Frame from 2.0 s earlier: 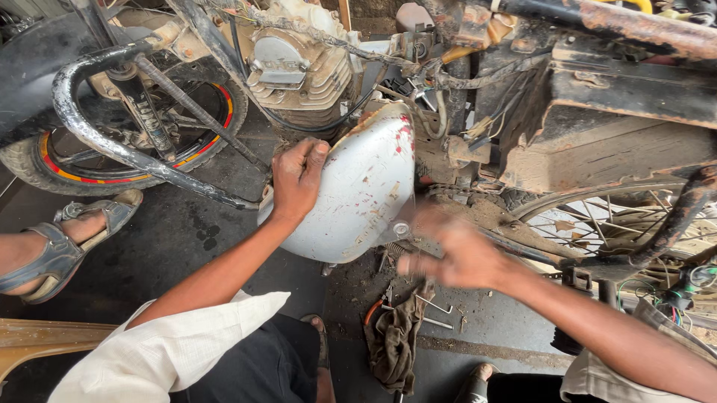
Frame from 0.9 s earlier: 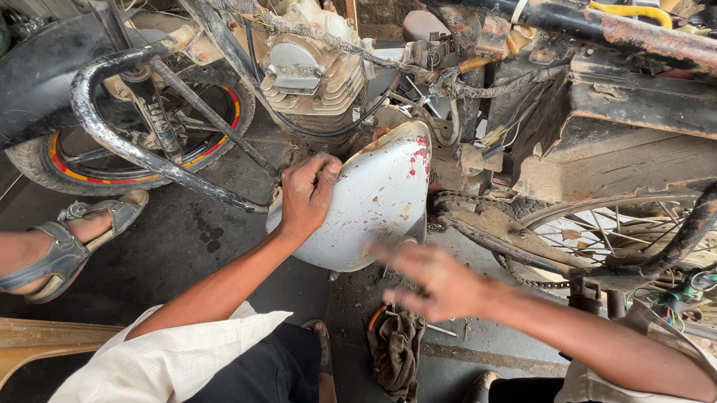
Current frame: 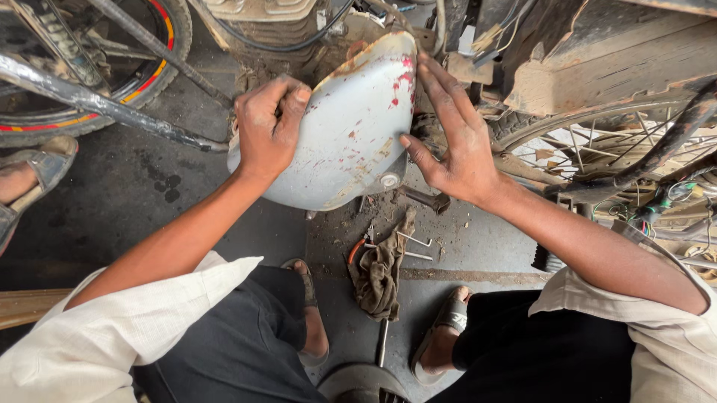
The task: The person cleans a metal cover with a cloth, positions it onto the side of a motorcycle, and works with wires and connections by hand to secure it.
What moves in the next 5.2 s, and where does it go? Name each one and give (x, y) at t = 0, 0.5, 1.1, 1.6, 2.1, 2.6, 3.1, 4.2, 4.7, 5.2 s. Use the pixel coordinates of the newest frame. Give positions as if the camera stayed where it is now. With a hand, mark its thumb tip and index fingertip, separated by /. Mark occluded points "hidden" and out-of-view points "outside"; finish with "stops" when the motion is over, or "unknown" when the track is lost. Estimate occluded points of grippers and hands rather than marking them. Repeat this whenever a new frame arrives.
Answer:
silver metal side cover: (339, 129) (337, 131) (329, 147) (339, 149) (348, 151) (339, 139) (337, 137) (340, 130) (332, 126) (346, 120)
dirty brown cloth rag: (379, 274) (379, 274) (379, 274) (385, 290) (409, 305) (411, 179) (393, 243) (399, 226) (309, 247) (358, 217)
left hand: (308, 88)/(300, 99) (306, 81)/(296, 92) (290, 87)/(269, 112) unknown
right hand: (405, 135)/(425, 69) (421, 155)/(414, 99) (437, 278)/(406, 272) (389, 259)/(385, 248) (451, 226)/(452, 202) (388, 165)/(420, 122) (418, 183)/(425, 174) (439, 191)/(464, 190) (316, 251)/(318, 231) (397, 173)/(384, 163)

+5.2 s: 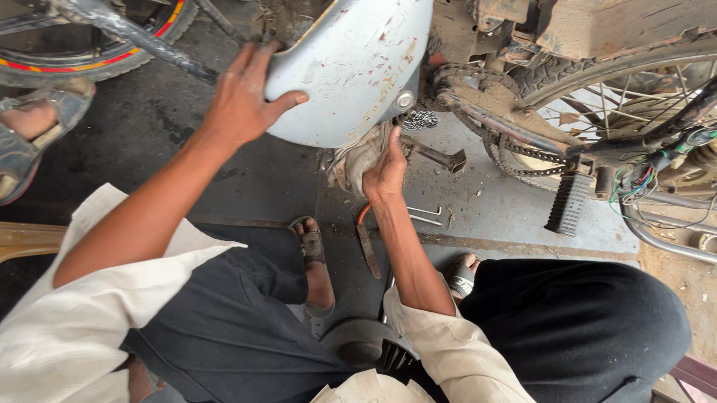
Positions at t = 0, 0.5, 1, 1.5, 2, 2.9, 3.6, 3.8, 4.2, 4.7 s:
silver metal side cover: (350, 69) (336, 82) (293, 91) (290, 77) (336, 92) (316, 122) (338, 127) (337, 127) (322, 81) (315, 120)
dirty brown cloth rag: (356, 162) (346, 205) (355, 212) (337, 231) (421, 303) outside (336, 11) outside (345, 167) (327, 49)
left hand: (306, 100)/(272, 46) (232, 51)/(263, 3) (162, 22)/(167, 12) (247, 43)/(209, 2) outside/(303, 14) outside outside outside outside outside/(273, 31)
right hand: (399, 130)/(387, 122) (424, 136)/(386, 115) (437, 128)/(390, 109) (418, 141)/(361, 122) (535, 239)/(420, 254) (319, 51)/(308, 16) (321, 52)/(326, 7) (307, 30)/outside (350, 191)/(352, 173) (333, 75)/(333, 31)

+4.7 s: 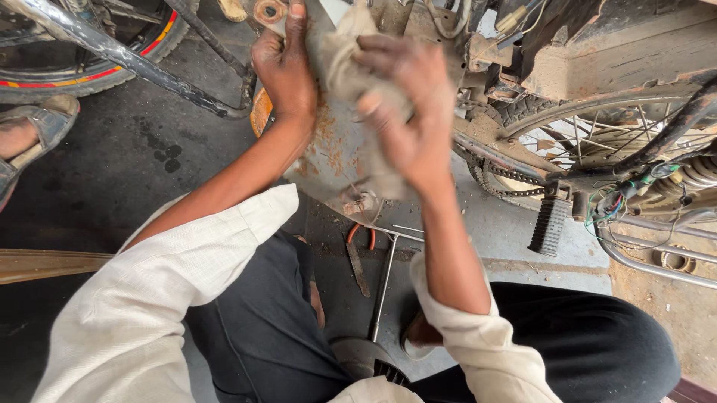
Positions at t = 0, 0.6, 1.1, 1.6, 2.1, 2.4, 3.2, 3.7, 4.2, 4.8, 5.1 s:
silver metal side cover: (330, 140) (336, 97) (291, 81) (313, 96) (268, 81) (284, 93) (367, 184) (360, 139) (341, 141) (416, 111) (412, 109)
dirty brown cloth rag: (358, 78) (375, 161) (368, 234) (374, 208) (349, 215) (358, 181) (424, 122) (431, 161) (432, 124) (312, 127) (307, 78)
left hand: (294, 8)/(296, 54) (258, 3)/(251, 38) outside/(245, 12) (260, 10)/(277, 33) (265, 18)/(283, 28) (276, 9)/outside (305, 159)/(341, 134) (270, 81)/(287, 98) (264, 72)/(279, 109) (247, 68)/(293, 85) (245, 64)/(275, 105)
right hand: (364, 103)/(364, 61) (376, 193)/(384, 172) (351, 231)/(343, 215) (384, 190)/(380, 164) (329, 198)/(328, 178) (390, 147)/(380, 139) (476, 160)/(452, 133) (465, 139)/(487, 124) (414, 143)/(436, 118) (291, 125)/(284, 92) (272, 20)/outside

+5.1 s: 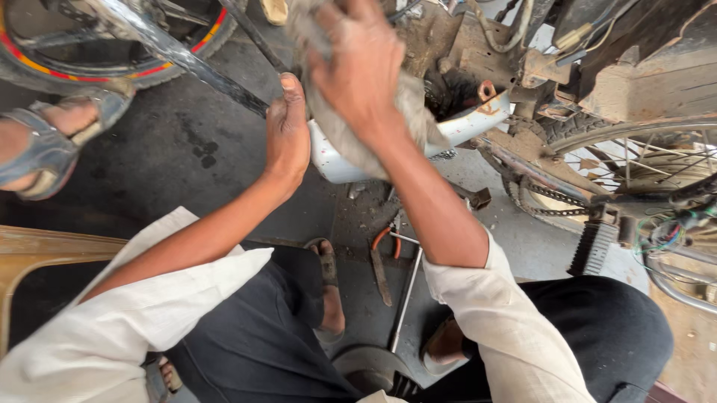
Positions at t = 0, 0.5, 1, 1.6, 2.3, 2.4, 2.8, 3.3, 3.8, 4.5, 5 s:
silver metal side cover: (448, 130) (457, 136) (378, 147) (391, 161) (391, 161) (391, 161) (391, 161) (391, 161) (391, 161) (403, 135) (400, 140)
dirty brown cloth rag: (347, 95) (341, 105) (434, 94) (470, 130) (498, 145) (495, 142) (596, 204) (475, 198) (461, 254) (450, 197) (632, 218)
left hand: (289, 80)/(311, 119) (275, 84)/(309, 85) (316, 87)/(328, 116) (452, 185)/(447, 91) (451, 208)/(539, 211) (460, 198)/(543, 176) (490, 258)/(554, 196) (461, 246)/(508, 196) (476, 282)/(473, 232) (435, 154)/(422, 125) (352, 112)/(354, 116)
right hand: (318, 40)/(314, 10) (310, 108)/(324, 71) (426, 92)/(431, 75) (462, 152)/(461, 114) (544, 177)/(530, 141) (487, 196)/(492, 162) (599, 192)/(616, 169) (472, 197)/(477, 183) (502, 226)/(468, 170) (440, 181)/(462, 156) (549, 199)/(586, 174)

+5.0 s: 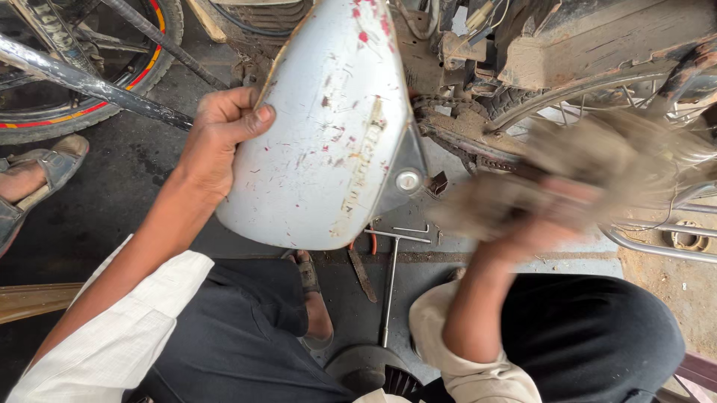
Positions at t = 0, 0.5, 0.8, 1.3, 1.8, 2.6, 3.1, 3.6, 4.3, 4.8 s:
silver metal side cover: (325, 134) (321, 137) (348, 134) (334, 206) (343, 202) (415, 192) (459, 146) (487, 122) (519, 38) (550, 36)
dirty brown cloth rag: (560, 179) (426, 155) (429, 173) (370, 269) (398, 284) (370, 285) stops
left hand: (271, 113)/(278, 117) (260, 111)/(255, 124) (316, 114)/(288, 121) (340, 177)/(329, 166) (328, 162)/(311, 167) (422, 161)/(397, 165) (451, 163)/(427, 159) (442, 135)/(447, 117) (358, 34)/outside (412, 54)/outside
right hand: (491, 173)/(523, 144) (404, 165)/(417, 128) (449, 143)/(449, 151) (389, 246)/(385, 237) (381, 269)/(385, 268) (479, 207)/(476, 151) (503, 203)/(503, 149) (539, 214)/(564, 160) (621, 154)/(628, 114) (638, 146)/(655, 95)

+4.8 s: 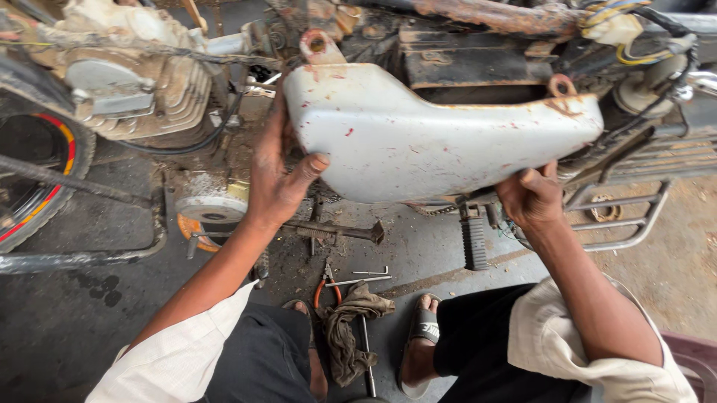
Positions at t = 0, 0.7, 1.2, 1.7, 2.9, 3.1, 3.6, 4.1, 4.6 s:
silver metal side cover: (426, 137) (420, 130) (409, 126) (412, 126) (406, 114) (412, 112) (418, 115) (422, 152) (423, 251)
left hand: (323, 167)/(287, 83) (318, 147)/(276, 74) (310, 149)/(266, 74) (304, 147)/(269, 82) (316, 134)/(256, 67) (322, 143)/(259, 66) (325, 153)/(268, 75) (326, 191)/(279, 112) (323, 277)/(302, 246)
right hand: (524, 174)/(525, 127) (531, 165)/(510, 133) (526, 159)/(502, 151) (509, 166)/(504, 151) (503, 143)/(498, 133) (511, 146)/(492, 139) (494, 165)/(468, 150) (442, 196)/(445, 172) (466, 209)/(451, 198)

